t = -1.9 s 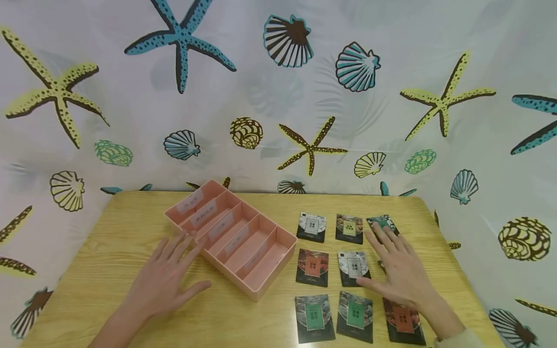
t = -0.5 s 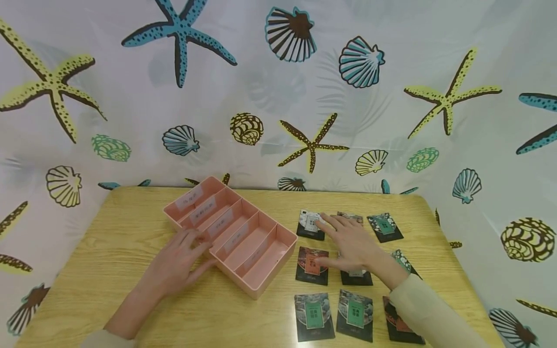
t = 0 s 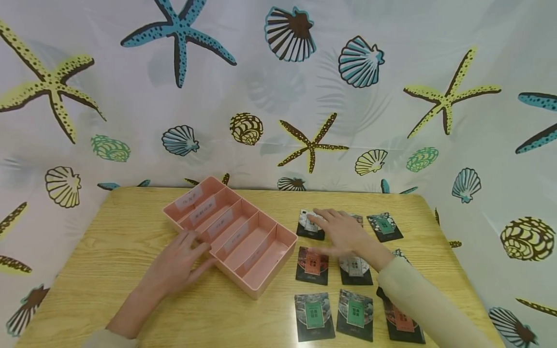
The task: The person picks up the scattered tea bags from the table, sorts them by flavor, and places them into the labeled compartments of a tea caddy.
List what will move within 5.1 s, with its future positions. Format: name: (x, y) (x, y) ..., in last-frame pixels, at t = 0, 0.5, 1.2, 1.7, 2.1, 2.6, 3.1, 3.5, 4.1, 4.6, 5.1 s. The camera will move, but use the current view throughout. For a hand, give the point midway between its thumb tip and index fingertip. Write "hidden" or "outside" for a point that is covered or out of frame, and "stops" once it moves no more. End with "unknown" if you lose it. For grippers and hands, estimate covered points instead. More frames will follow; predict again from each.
white and black tea bag: (310, 225) (310, 225) (312, 224) (311, 224) (312, 224) (314, 224) (315, 223) (316, 222) (311, 215) (297, 205) (278, 198)
right hand: (291, 225) (288, 220) (293, 213) (292, 216) (292, 216) (294, 215) (295, 211) (298, 207) (296, 201) (288, 195) (273, 190)

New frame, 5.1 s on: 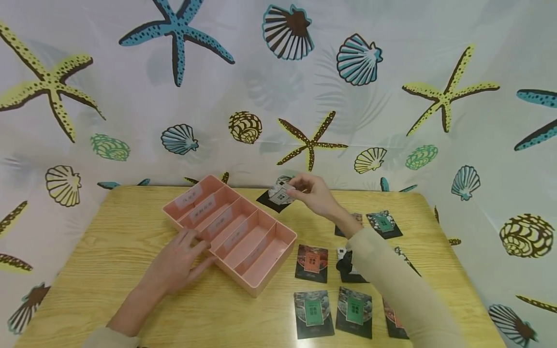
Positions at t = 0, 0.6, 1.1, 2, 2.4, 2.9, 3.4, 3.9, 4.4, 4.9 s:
white and black tea bag: (277, 196) (250, 199) (231, 215) (230, 231) stops
right hand: (273, 188) (249, 191) (233, 203) (223, 213) (233, 203) (257, 197) (279, 202) (305, 207) (323, 218) (333, 230)

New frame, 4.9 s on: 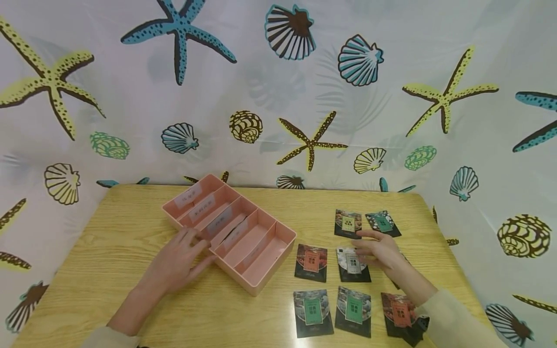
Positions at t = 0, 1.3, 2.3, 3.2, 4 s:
white and black tea bag: (353, 265) (353, 264) (353, 265) (351, 264) (350, 254)
right hand: (332, 230) (337, 244) (337, 246) (336, 243) (334, 234)

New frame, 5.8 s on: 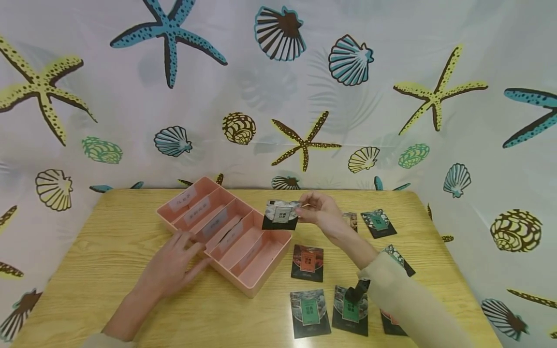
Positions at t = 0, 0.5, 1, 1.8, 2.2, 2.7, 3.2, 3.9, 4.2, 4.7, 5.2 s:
white and black tea bag: (280, 216) (260, 216) (240, 216) (226, 217) (224, 218) (221, 226) (223, 233) stops
right hand: (281, 203) (263, 203) (244, 203) (229, 201) (227, 201) (223, 207) (226, 204) (243, 202) (252, 203) (268, 208) (284, 216)

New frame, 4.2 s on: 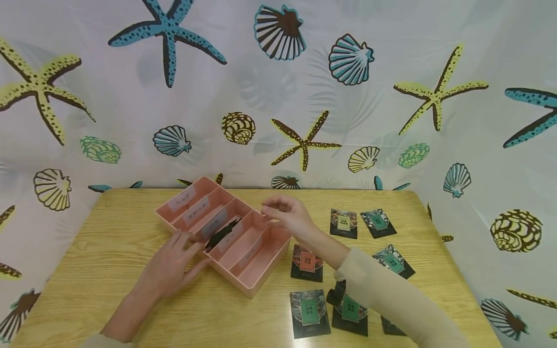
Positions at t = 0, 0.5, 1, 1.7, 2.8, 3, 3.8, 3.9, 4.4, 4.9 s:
right hand: (251, 203) (268, 208) (283, 216) (298, 230) (297, 246) (298, 247) (300, 245) (300, 245) (301, 241) (295, 245)

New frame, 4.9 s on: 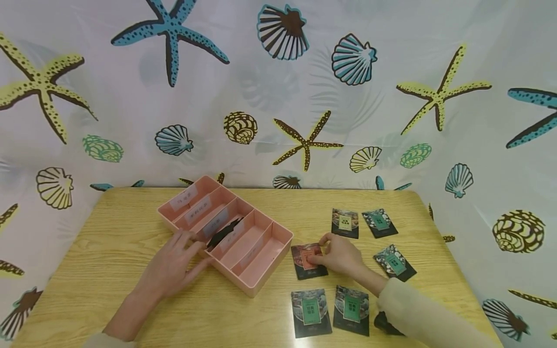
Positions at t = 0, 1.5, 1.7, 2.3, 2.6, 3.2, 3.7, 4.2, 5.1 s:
red and black tea bag: (309, 261) (317, 263) (317, 263) (321, 256) (322, 252) (321, 244) (316, 236) (308, 232) (272, 229)
right hand: (296, 245) (302, 243) (302, 243) (308, 238) (310, 236) (312, 230) (309, 224) (301, 221) (270, 217)

